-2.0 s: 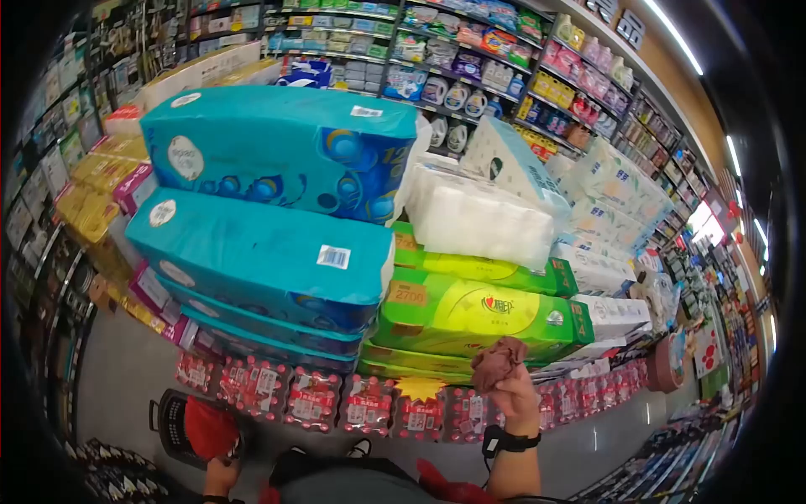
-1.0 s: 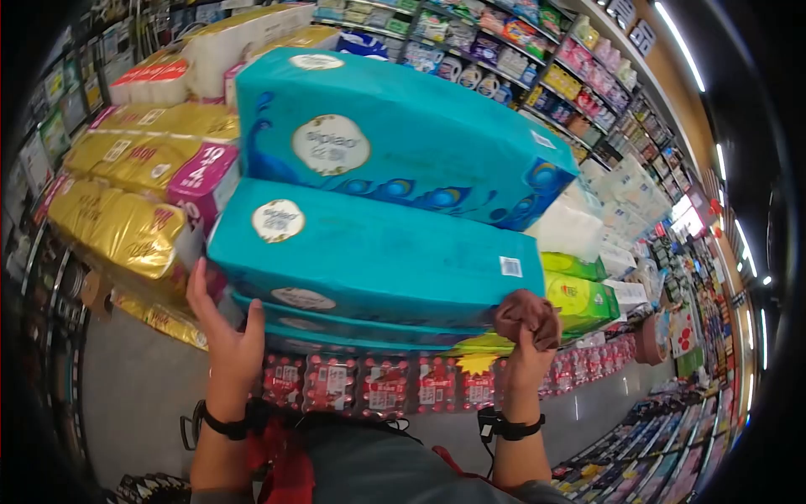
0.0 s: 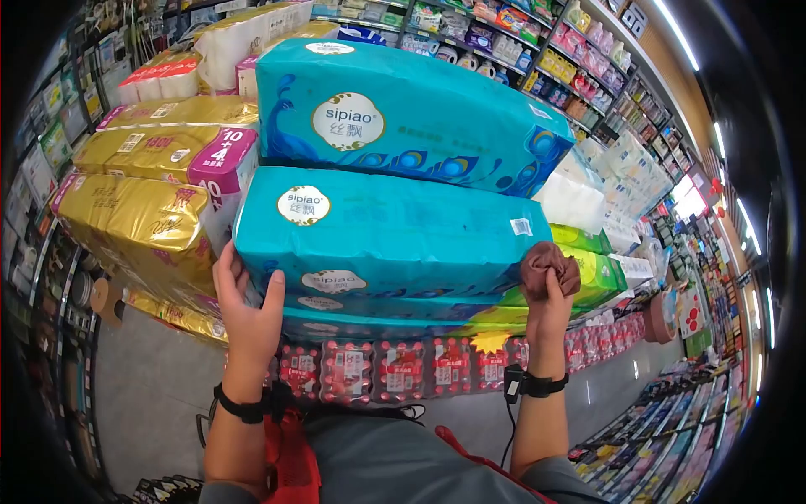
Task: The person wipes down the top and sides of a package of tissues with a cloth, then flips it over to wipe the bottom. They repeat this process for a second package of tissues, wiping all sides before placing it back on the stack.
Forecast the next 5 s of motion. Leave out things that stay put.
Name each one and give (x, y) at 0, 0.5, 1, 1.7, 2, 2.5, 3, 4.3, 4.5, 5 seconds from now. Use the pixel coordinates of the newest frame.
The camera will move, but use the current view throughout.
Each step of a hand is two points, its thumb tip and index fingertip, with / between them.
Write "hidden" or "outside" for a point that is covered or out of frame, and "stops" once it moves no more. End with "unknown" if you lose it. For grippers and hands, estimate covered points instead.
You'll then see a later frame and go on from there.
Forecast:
brown cloth: (549, 270) (555, 246) (479, 229) (295, 252) (269, 192) (252, 201) (246, 230) (251, 195) (242, 271) (260, 255)
left hand: (273, 274)/(234, 240) (294, 298)/(245, 243) (298, 293)/(293, 238) (307, 301)/(246, 231) stops
right hand: (550, 270)/(563, 254) (550, 245)/(562, 228) (477, 248)/(479, 223) (311, 276)/(288, 235) (277, 206)/(279, 191) (262, 217)/(261, 201) (255, 251)/(255, 231) (260, 208)/(264, 194) (250, 290)/(252, 273) (270, 273)/(272, 260)

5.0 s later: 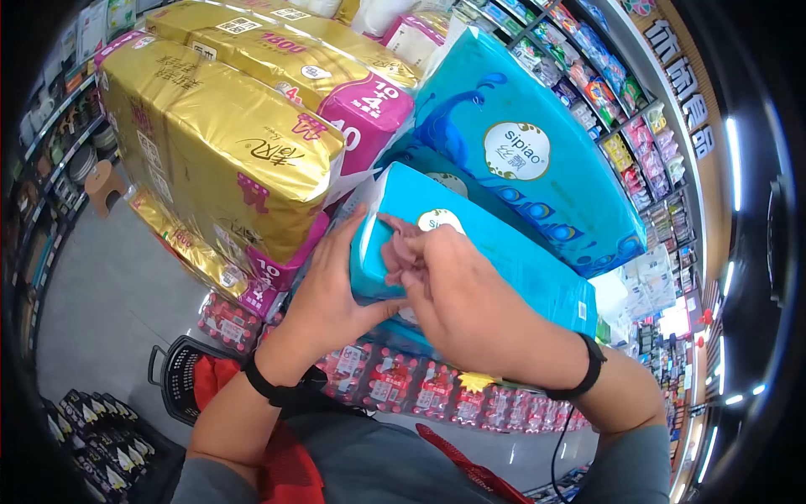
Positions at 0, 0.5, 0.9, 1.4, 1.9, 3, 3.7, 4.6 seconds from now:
brown cloth: (401, 251) (434, 225) (448, 246) (468, 208) (492, 202) (451, 267) (477, 196) (488, 244)
left hand: (399, 306)/(363, 208) (400, 303)/(365, 208) (399, 300)/(365, 208) (402, 300)/(367, 209) (401, 300)/(367, 209) (397, 297)/(364, 208) (399, 296)/(367, 207) (415, 298)/(384, 186)
right hand: (409, 279)/(414, 263) (442, 245)/(440, 216) (454, 272)/(457, 253) (474, 230)/(478, 217) (491, 217)/(496, 207) (453, 295)/(451, 264) (475, 214)/(478, 201) (492, 293)/(498, 212)

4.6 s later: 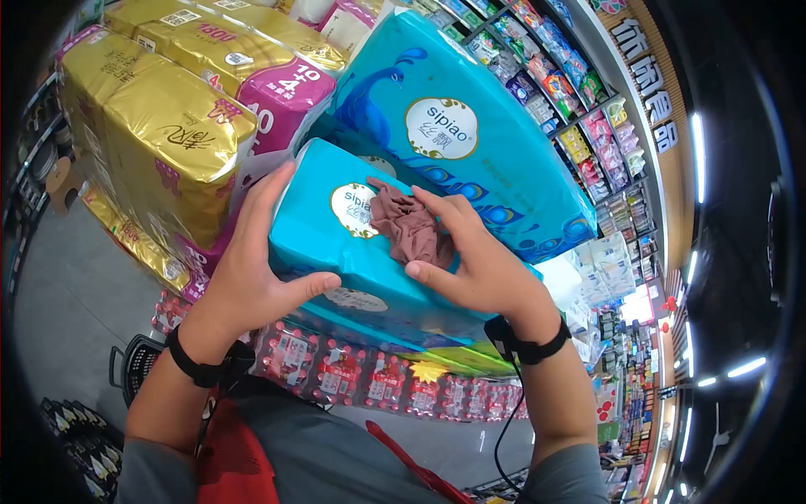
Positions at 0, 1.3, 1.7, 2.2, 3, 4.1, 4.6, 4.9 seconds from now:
brown cloth: (407, 224) (382, 191) (374, 178) (382, 175) (420, 197) (294, 182) (311, 150) (306, 172)
left hand: (330, 281)/(292, 166) (333, 278)/(297, 181) (333, 275)/(298, 178) (332, 276)/(299, 179) (333, 278)/(299, 178) (321, 272)/(287, 180) stops
right hand: (411, 275)/(418, 191) (385, 204)/(389, 180) (372, 204)/(377, 172) (378, 192)/(386, 174) (416, 219)/(420, 205) (301, 213)/(307, 191) (313, 169)/(327, 151) (304, 190)/(319, 179)

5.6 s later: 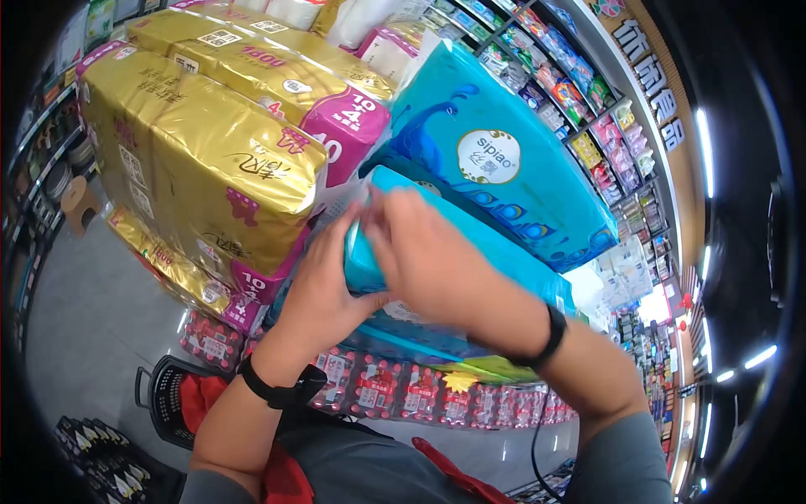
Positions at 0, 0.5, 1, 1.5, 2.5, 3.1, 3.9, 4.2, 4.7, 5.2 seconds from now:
brown cloth: (371, 210) (377, 245) (416, 235) (442, 209) (470, 210) (487, 256) (489, 229) (502, 288) (516, 270) (492, 231)
teal Sipiao tissue package: (460, 267) (460, 262) (459, 257) (457, 257) (478, 284) (490, 290) (485, 277) (484, 276) (488, 280) (487, 284)
left hand: (387, 298)/(357, 207) (387, 294)/(357, 206) (390, 296)/(359, 207) (386, 292)/(358, 206) (394, 289)/(363, 212) (466, 306)/(464, 225) (452, 309)/(468, 230) stops
right hand: (371, 238)/(378, 219) (374, 264)/(379, 240) (413, 256)/(414, 237) (438, 222)/(442, 208) (469, 226)/(478, 218) (485, 263)/(491, 255) (484, 239)/(493, 217) (497, 299)/(501, 279) (513, 284)/(517, 266) (491, 241)/(496, 224)

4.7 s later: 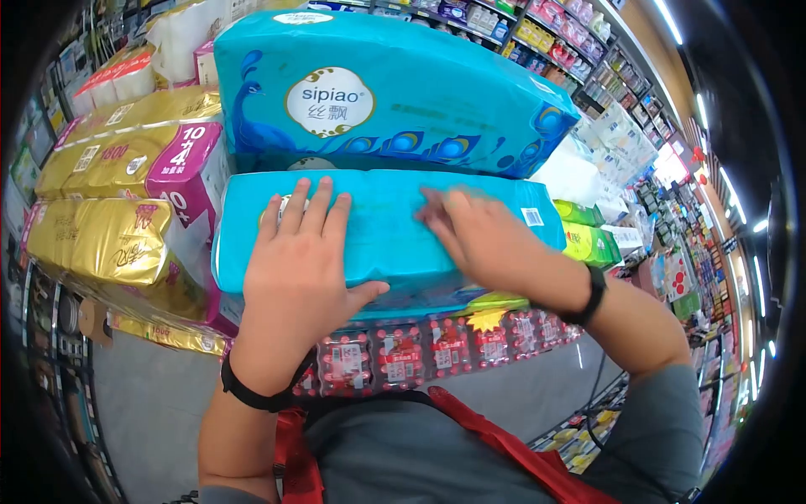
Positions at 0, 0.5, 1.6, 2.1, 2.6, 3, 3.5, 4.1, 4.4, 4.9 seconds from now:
brown cloth: (432, 209) (384, 177) (455, 235) (469, 181) (461, 210) (471, 232) (485, 175) (590, 214) (542, 227) (505, 195)
teal Sipiao tissue package: (393, 239) (396, 243) (420, 241) (429, 242) (434, 243) (430, 244) (429, 239) (474, 240) (450, 238) (434, 242)
left hand: (371, 285)/(341, 198) (370, 283)/(342, 197) (373, 289)/(342, 200) (375, 288)/(344, 198) (377, 290)/(346, 202) (376, 292)/(346, 203) (374, 288)/(346, 197) (474, 284)/(464, 188) (490, 276)/(471, 197) (489, 278)/(470, 196)
right hand: (434, 229)/(434, 204) (385, 190)/(388, 166) (458, 255)/(459, 234) (472, 199)/(468, 184) (464, 222)/(462, 211) (479, 252)/(473, 238) (487, 199)/(482, 187) (591, 212)/(589, 187) (549, 242)/(553, 197) (511, 214)/(508, 200)

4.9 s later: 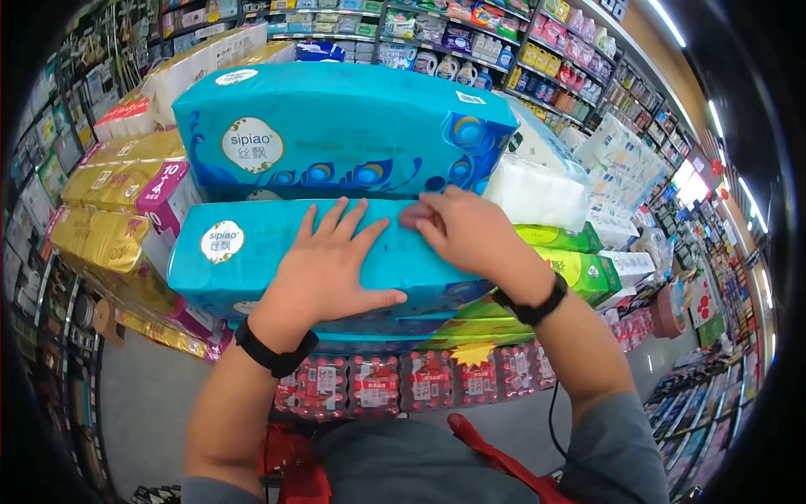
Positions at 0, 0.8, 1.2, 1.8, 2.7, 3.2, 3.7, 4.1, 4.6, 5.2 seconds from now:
brown cloth: (418, 217) (429, 279) (446, 282) (469, 269) (489, 278) (504, 272) (508, 267) (482, 271) (485, 270) (499, 246)
teal Sipiao tissue package: (338, 262) (337, 260) (348, 256) (359, 263) (378, 257) (382, 253) (394, 252) (397, 254) (395, 254) (394, 261)
left hand: (398, 301)/(379, 219) (394, 301)/(375, 214) (393, 300)/(379, 214) (393, 299)/(382, 213) (453, 288)/(435, 214) (450, 287)/(438, 217) stops
right hand: (422, 236)/(425, 222) (438, 284)/(431, 274) (450, 281)/(443, 273) (473, 275)/(462, 263) (498, 284)/(481, 279) (511, 280)/(499, 274) (513, 267)/(503, 263) (492, 271)/(482, 269) (496, 278)/(493, 272) (505, 260)/(508, 252)

